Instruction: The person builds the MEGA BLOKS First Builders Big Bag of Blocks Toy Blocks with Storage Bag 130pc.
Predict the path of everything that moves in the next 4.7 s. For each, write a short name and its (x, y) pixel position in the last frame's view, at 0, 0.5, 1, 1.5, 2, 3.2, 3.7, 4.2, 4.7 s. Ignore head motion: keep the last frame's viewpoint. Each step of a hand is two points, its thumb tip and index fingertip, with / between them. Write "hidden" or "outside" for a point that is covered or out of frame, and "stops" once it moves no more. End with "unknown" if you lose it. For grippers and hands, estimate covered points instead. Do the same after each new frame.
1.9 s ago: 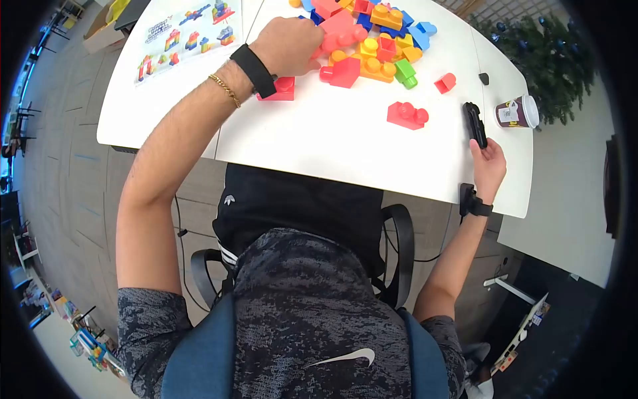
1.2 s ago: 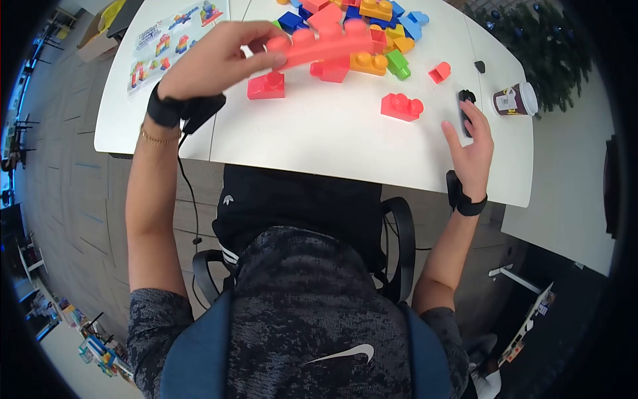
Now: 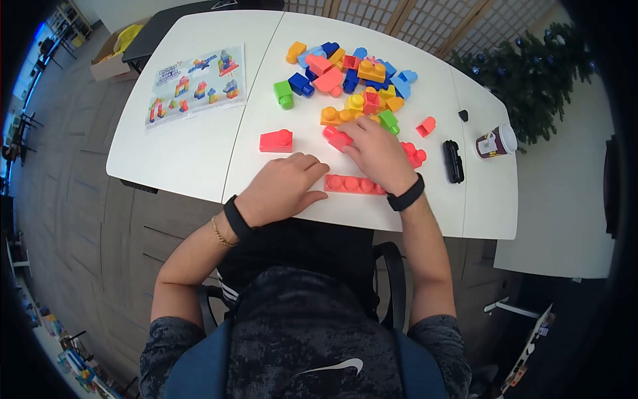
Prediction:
red two-stud block: (414, 155) (414, 155) (414, 155) hidden hidden (392, 154) (336, 141) stops
red sloped block: (276, 142) (283, 141) (284, 149) (280, 157) (285, 161) (286, 154) (293, 142) (301, 137) (306, 135)
red sloped block: (337, 138) (378, 143) (415, 149) hidden hidden hidden (417, 172) (380, 143) (369, 151)
long orange four-stud block: (345, 117) (345, 117) (330, 125) stops
small red one-stud block: (371, 102) (371, 102) (371, 102) (367, 108) (376, 121) stops
left hand: (321, 193)/(326, 169) (288, 166)/(288, 144) (287, 169)/(292, 145) (280, 163)/(290, 150) (278, 169)/(283, 147) (274, 161)/(280, 142) (283, 148)/(286, 131) (292, 147)/(293, 105) (312, 152)/(319, 105)
right hand: (342, 146)/(341, 128) (372, 140)/(374, 123) (351, 128)/(341, 118) (370, 106)/(371, 97) (384, 127)/(387, 111) (402, 160)/(401, 155) (413, 163)/(416, 140) (372, 144)/(377, 126) (362, 163)/(375, 126)

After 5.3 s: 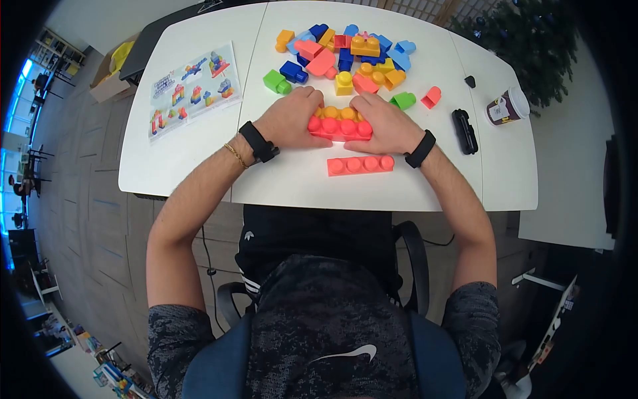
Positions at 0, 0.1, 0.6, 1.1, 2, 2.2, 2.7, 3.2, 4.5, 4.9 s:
long red four-stud block: (360, 165) (360, 165) (360, 165) (350, 174) (427, 116) (435, 135) (445, 135) stops
small red one-stud block: (365, 84) (365, 84) (365, 84) (365, 84) (365, 84) (365, 84) (377, 92) (347, 72) (313, 114) (313, 114)
small red one-stud block: (431, 97) (431, 97) (431, 97) (431, 97) (431, 97) (431, 97) (432, 96) (420, 89) (330, 112) (330, 112)
small red one-stud block: (308, 49) (308, 49) (308, 49) (308, 49) (308, 49) (308, 49) (308, 49) hidden (314, 35) (360, 29)
left hand: (326, 141)/(317, 106) (325, 139)/(315, 106) (303, 145)/(277, 97) (318, 183)/(328, 162) (294, 94)/(297, 84) (314, 79)/(314, 72) (356, 90)/(362, 77) (327, 73)/(343, 53) (306, 40)/(308, 32) (365, 46)/(360, 26)
right hand: (350, 145)/(356, 107) (349, 145)/(355, 105) (394, 151)/(398, 107) (373, 182)/(372, 164) (451, 122)/(453, 110) (456, 137)/(457, 128) (424, 90)/(440, 84) (417, 88)/(422, 72) (367, 42)/(372, 31) (368, 41)/(370, 20)

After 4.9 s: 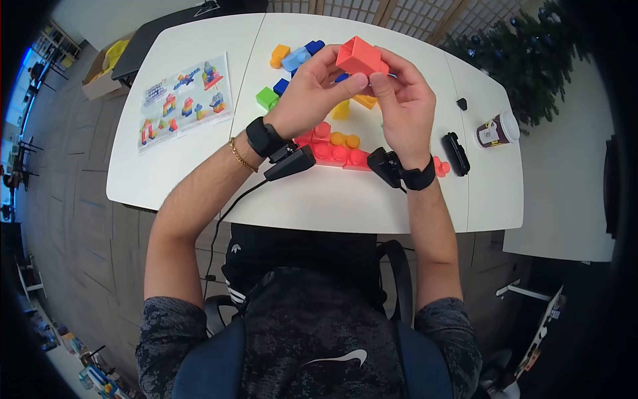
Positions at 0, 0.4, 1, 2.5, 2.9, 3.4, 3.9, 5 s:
long red four-stud block: (439, 167) (439, 167) (439, 167) (439, 167) (439, 167) (422, 161) (390, 189) (338, 164)
red two-stud block: (331, 155) (331, 155) (331, 155) (331, 155) (331, 163) (333, 173) stops
red sloped block: (304, 148) (304, 148) (304, 148) (304, 148) (307, 159) (292, 166) stops
small red one-stud block: (322, 132) (322, 132) (322, 132) (322, 132) (323, 141) (325, 146) stops
small red one-stud block: (360, 57) (346, 135) (340, 139) (340, 139) (342, 142) (344, 149) stops
small red one-stud block: (337, 62) (337, 62) (327, 61) (357, 145) (359, 147) stops
left hand: (364, 77)/(360, 52) (319, 168)/(321, 120) (315, 178)/(312, 114) (312, 172)/(315, 116) (316, 169)/(318, 132) (288, 209)/(269, 144) (310, 210)/(312, 174) (307, 171)/(294, 117)
right hand: (368, 72)/(371, 48) (345, 139)/(345, 121) (331, 64)/(331, 55) (349, 151)/(352, 127) (336, 154)/(347, 130) (429, 165)/(442, 142) (401, 202)/(406, 178) (365, 169)/(373, 148)

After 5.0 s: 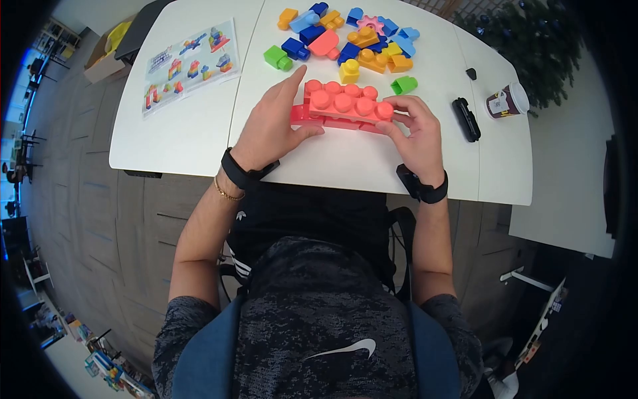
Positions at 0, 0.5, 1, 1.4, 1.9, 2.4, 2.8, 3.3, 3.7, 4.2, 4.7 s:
orange two-stud block: (363, 37) (363, 37) (363, 37) (363, 37) (363, 36) (367, 50) (370, 53) (343, 50) (335, 90) (333, 94) (338, 103)
orange two-stud block: (372, 61) (372, 61) (372, 61) (372, 61) (371, 55) (372, 63) (375, 68) (367, 76) (363, 95) (360, 96) (358, 104)
left hand: (317, 123)/(304, 65) (325, 131)/(322, 66) (347, 139)/(346, 81) (351, 143)/(335, 90) (347, 120)/(339, 58) (332, 99)/(328, 70) (331, 76)/(327, 56) (347, 67)/(340, 35) (345, 106)/(326, 74) (330, 117)/(333, 62) (337, 125)/(340, 79)
right hand: (377, 120)/(385, 99) (376, 121)/(385, 100) (345, 122)/(352, 67) (340, 123)/(344, 68) (368, 56)/(363, 24) (369, 70)/(374, 42) (372, 77)/(375, 50) (360, 86)/(355, 32) (353, 100)/(365, 69) (361, 119)/(361, 67) (351, 128)/(354, 81)

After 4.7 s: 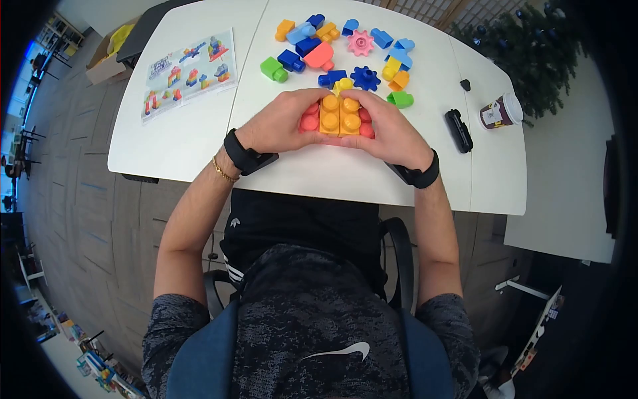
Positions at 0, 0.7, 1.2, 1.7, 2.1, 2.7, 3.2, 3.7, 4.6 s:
orange two-stud block: (328, 33) (328, 33) (328, 33) (329, 39) (341, 35) (344, 91) (342, 102) stops
left hand: (328, 137)/(332, 92) (323, 143)/(327, 93) (298, 69)/(295, 57) (298, 89)/(296, 74) (296, 89)/(297, 56) (331, 99)/(339, 76) (326, 139)/(333, 87) (329, 166)/(326, 73) (289, 81)/(285, 69)
right hand: (342, 140)/(345, 94) (351, 117)/(357, 82) (349, 43)/(350, 31) (333, 48)/(330, 30) (344, 41)/(348, 31) (357, 96)/(355, 83) (362, 124)/(362, 89) (351, 151)/(357, 95) (356, 63)/(360, 46)

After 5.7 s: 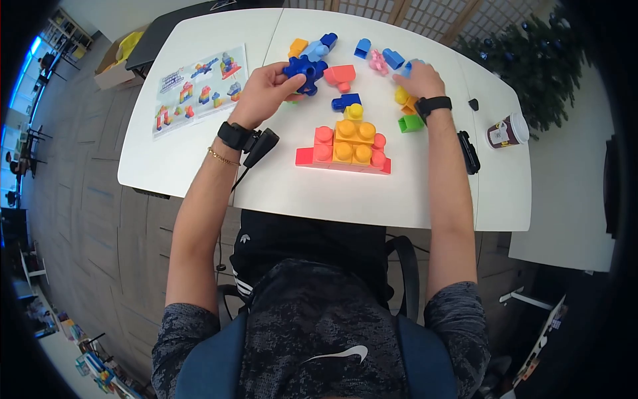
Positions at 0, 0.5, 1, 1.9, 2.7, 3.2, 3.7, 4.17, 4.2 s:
dark blue gear piece: (305, 74) (327, 80) (352, 131) (278, 109) (282, 123) (301, 136) (305, 146) (325, 137) (324, 139)
light blue block with side peg: (409, 69) (414, 64) (387, 93) (374, 84) (374, 84) (374, 84) (374, 84) hidden hidden
light blue block with side peg: (315, 51) (315, 51) (315, 51) (315, 51) (306, 40) (296, 107) (303, 121) (322, 115) (321, 118)
left hand: (303, 74)/(301, 66) (316, 89)/(314, 75) (330, 128)/(335, 113) (254, 108)/(262, 97) (255, 127)/(261, 117) (269, 131)/(276, 122) (277, 140)/(279, 129) (303, 135)/(286, 83) (305, 140)/(295, 85)
right hand: (395, 75)/(414, 67) (410, 63)/(410, 59) (396, 87)/(384, 62) (381, 67)/(371, 54) (318, 43)/(313, 30) (313, 118)/(304, 89) (310, 163)/(311, 108) (319, 157)/(319, 93) (319, 159)/(318, 95)

